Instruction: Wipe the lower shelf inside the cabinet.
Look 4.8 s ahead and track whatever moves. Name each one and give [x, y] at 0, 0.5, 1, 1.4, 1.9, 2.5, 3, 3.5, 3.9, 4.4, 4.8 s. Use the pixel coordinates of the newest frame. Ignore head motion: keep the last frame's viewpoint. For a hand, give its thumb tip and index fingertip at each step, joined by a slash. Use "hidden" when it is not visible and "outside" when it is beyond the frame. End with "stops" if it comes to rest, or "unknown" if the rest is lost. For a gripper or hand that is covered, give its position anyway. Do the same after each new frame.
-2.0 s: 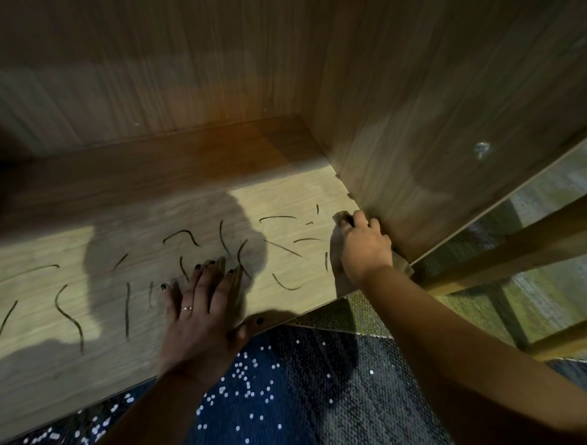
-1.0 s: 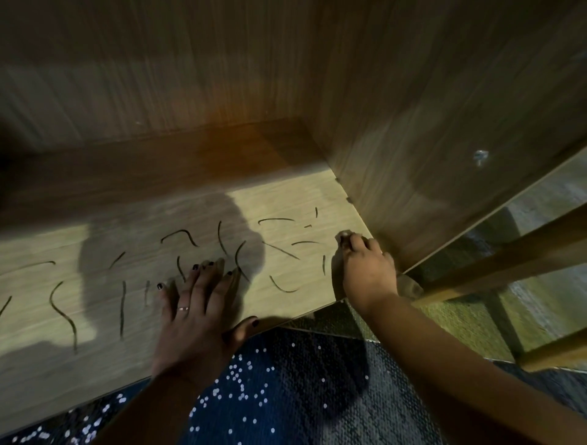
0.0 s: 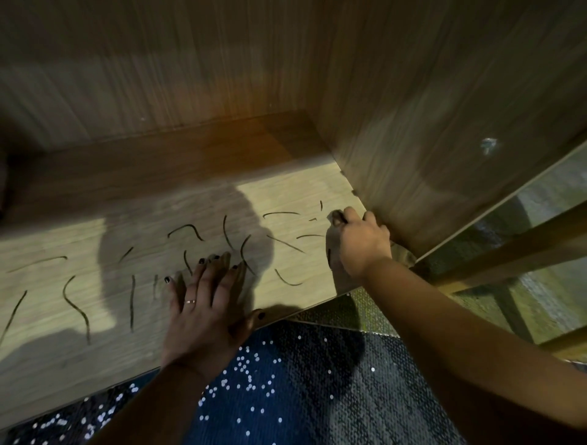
small brown wiping cloth: [338, 217] [332, 265] [330, 267] [329, 250] [357, 246] [346, 236] [343, 229] [347, 250] [350, 239] [320, 194] [324, 211]
left hand: [255, 318]/[232, 271] [257, 314]/[232, 271] [258, 315]/[232, 274] [258, 317]/[233, 272] [257, 315]/[231, 272] [259, 315]/[233, 272] [258, 315]/[232, 272] [249, 311]/[215, 265] [240, 306]/[207, 273] [243, 310]/[210, 272] [242, 312]/[209, 275]
right hand: [347, 241]/[338, 222] [351, 296]/[331, 265] [343, 296]/[331, 278] [340, 279]/[328, 261] [363, 275]/[355, 254] [349, 266]/[344, 255] [347, 257]/[343, 240] [355, 280]/[348, 262] [351, 251]/[350, 240] [323, 207]/[320, 196] [336, 230]/[326, 214]

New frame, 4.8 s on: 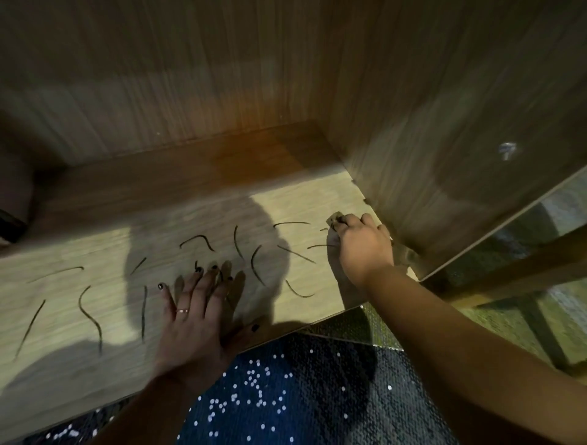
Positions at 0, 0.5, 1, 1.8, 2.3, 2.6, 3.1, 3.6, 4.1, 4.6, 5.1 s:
small brown wiping cloth: [336, 220] [327, 220] [332, 216] [350, 218] [330, 240] [312, 241] [312, 244] [349, 243] [325, 240] [311, 297] [286, 275]
left hand: [252, 324]/[220, 286] [255, 329]/[222, 285] [256, 327]/[221, 280] [258, 329]/[221, 279] stops
right hand: [347, 240]/[338, 224] [340, 244]/[327, 220] [348, 237]/[329, 214] [366, 239]/[349, 216] [350, 276]/[327, 236] [333, 265]/[308, 237] [325, 268]/[308, 241] [367, 271]/[347, 236] [347, 266]/[324, 238] [339, 329]/[315, 292] [300, 295]/[281, 270]

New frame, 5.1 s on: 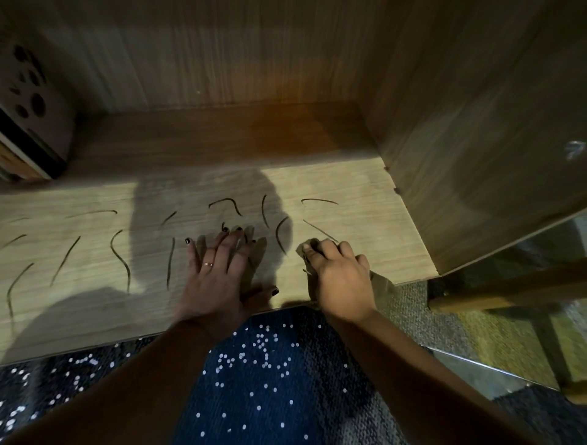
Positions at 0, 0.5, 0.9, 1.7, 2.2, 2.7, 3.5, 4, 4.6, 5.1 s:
small brown wiping cloth: [309, 249] [320, 267] [318, 266] [329, 269] [334, 237] [326, 269] [317, 260] [321, 223] [311, 217] [304, 226]
right hand: [321, 270]/[305, 244] [338, 296]/[316, 263] [338, 292]/[315, 258] [351, 300]/[327, 261] [341, 253]/[335, 239] [343, 295]/[324, 257] [332, 284]/[314, 250] [328, 239]/[321, 220] [318, 235]/[307, 214] [313, 247]/[304, 225]

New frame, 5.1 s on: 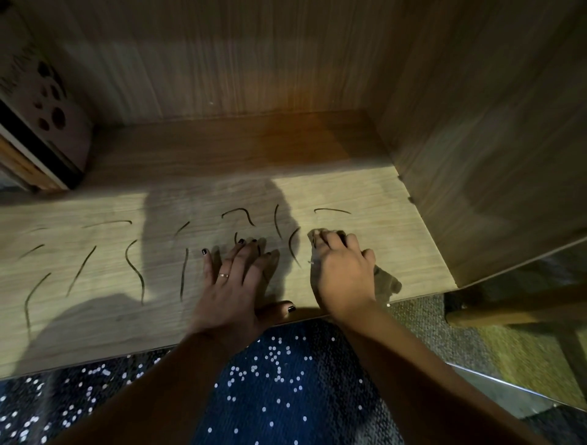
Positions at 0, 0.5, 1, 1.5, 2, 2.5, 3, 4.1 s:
small brown wiping cloth: [318, 237] [322, 246] [325, 263] [346, 226] [343, 216] [337, 199] [329, 227] [312, 201]
right hand: [327, 258]/[317, 235] [333, 268]/[322, 238] [335, 290]/[318, 260] [353, 243]/[345, 223] [350, 234]/[341, 214] [345, 215]/[334, 202] [339, 247]/[327, 221] [313, 223]/[307, 203]

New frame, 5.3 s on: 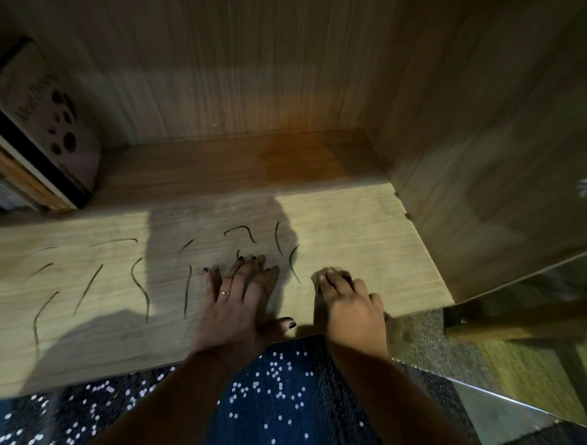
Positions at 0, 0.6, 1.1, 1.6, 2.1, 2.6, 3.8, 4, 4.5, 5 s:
small brown wiping cloth: [327, 276] [324, 280] [290, 294] [288, 242] [292, 283] [291, 242] [294, 289] [290, 282] [278, 250] [272, 227]
left hand: [292, 324]/[265, 272] [179, 295]/[154, 269] [186, 295]/[154, 271] [186, 295]/[155, 265] [185, 294]/[155, 268] stops
right hand: [335, 300]/[321, 265] [334, 305]/[321, 271] [313, 316]/[290, 282] [300, 260]/[291, 244] [312, 306]/[292, 271] [309, 268]/[291, 241] [313, 315]/[292, 279] [305, 300]/[296, 269] [298, 267]/[279, 245] [287, 243]/[274, 220]

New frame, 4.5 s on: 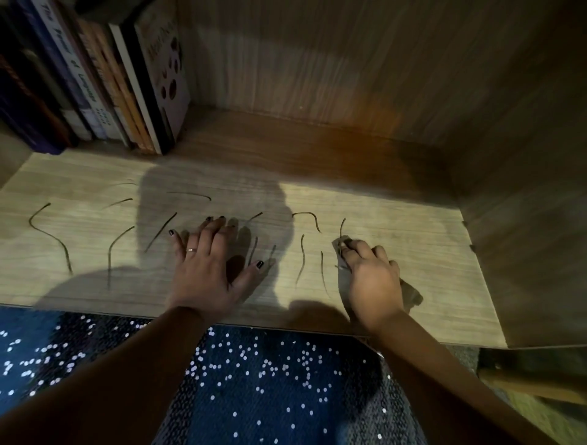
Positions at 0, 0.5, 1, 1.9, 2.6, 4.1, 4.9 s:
small brown wiping cloth: [343, 245] [341, 222] [344, 236] [343, 298] [324, 264] [329, 280] [316, 222]
right hand: [360, 268]/[344, 240] [354, 241]/[343, 215] [357, 258]/[344, 231] [363, 332]/[331, 294] [337, 288]/[321, 260] [328, 302]/[322, 280] [333, 239]/[316, 220]

